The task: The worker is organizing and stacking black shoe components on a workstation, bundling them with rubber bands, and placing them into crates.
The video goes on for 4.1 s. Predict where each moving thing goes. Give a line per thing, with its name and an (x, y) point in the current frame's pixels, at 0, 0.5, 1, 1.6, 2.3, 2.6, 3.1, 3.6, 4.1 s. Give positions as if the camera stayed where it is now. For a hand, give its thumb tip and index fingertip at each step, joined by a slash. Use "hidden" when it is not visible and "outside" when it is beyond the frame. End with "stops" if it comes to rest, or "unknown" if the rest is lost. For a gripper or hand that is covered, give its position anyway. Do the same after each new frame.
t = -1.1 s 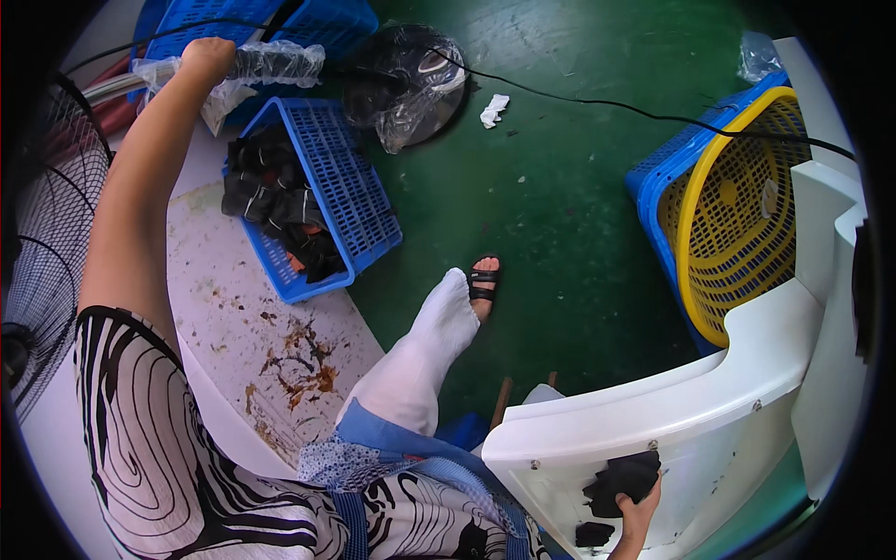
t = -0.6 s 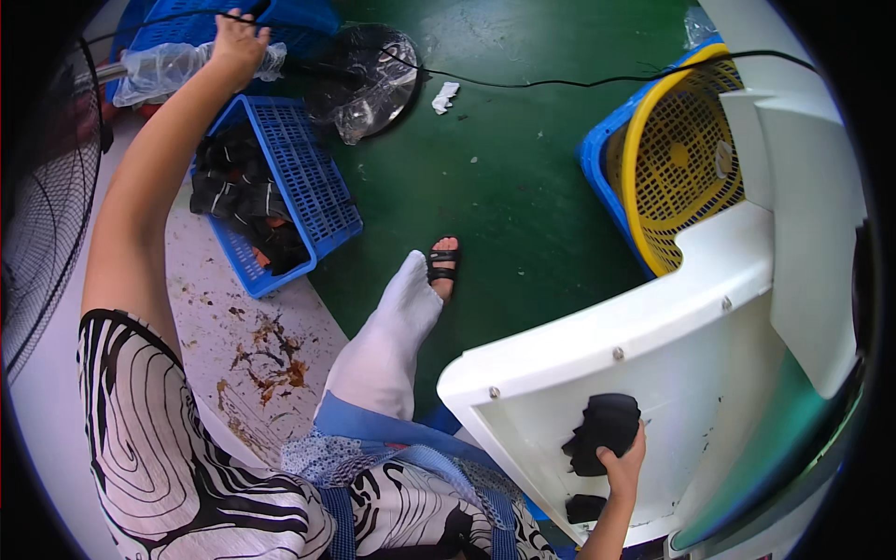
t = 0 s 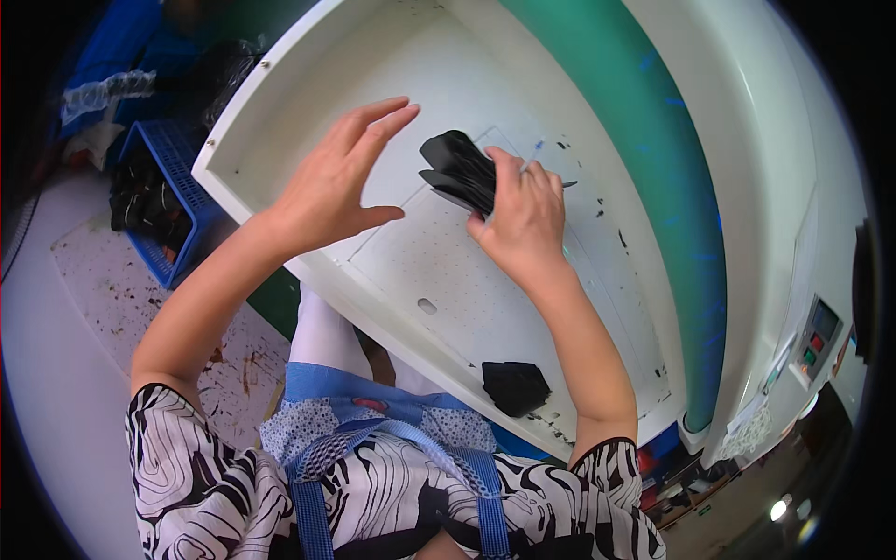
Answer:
stack of black shoe pieces: (462, 171) (508, 224) (497, 251) (500, 216) (539, 238) (598, 224) (567, 272) (580, 292) (589, 265)
stack of black shoe pieces: (515, 386) (515, 386) (515, 386) (523, 364) (570, 351) (597, 333) (597, 343) (590, 356) (581, 334)
thin pen with blue tip: (531, 158) (534, 213) (535, 258) (563, 353) (602, 335) (618, 317) (623, 315) hidden hidden
left hand: (390, 198)/(420, 111) (461, 229)/(515, 187) (470, 234)/(512, 213) (458, 222)/(479, 189) (516, 256)/(523, 215) (573, 244)/(586, 208) (553, 286)/(564, 245) (569, 323)/(592, 259) (543, 284)/(602, 230)
right hand: (481, 210)/(494, 154) (555, 227)/(563, 208) (490, 262)/(522, 231) (532, 367)/(547, 333) (553, 341)/(588, 317) (580, 320)/(618, 303) (584, 304)/(617, 308) (596, 320)/(596, 305) (604, 326)/(611, 316)

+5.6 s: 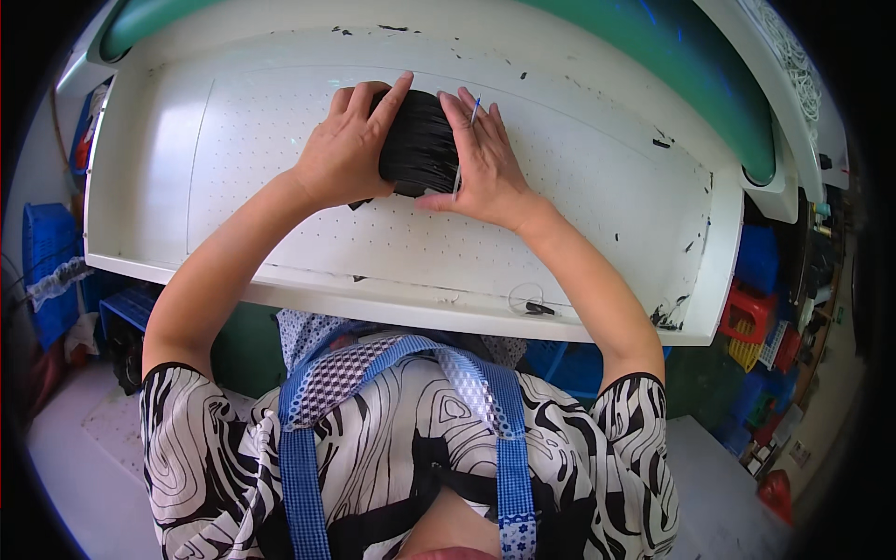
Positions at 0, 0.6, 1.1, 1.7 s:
stack of black shoe pieces: (417, 122) (406, 117) (414, 115) (440, 132)
thin pen with blue tip: (468, 140) (476, 139) (486, 121) (482, 130)
left hand: (383, 173)/(409, 73) (383, 205)/(370, 66) (383, 200)/(378, 72) (382, 163)/(437, 85)
right hand: (418, 197)/(443, 100) (424, 212)/(454, 97) (429, 196)/(464, 89) (432, 193)/(462, 106)

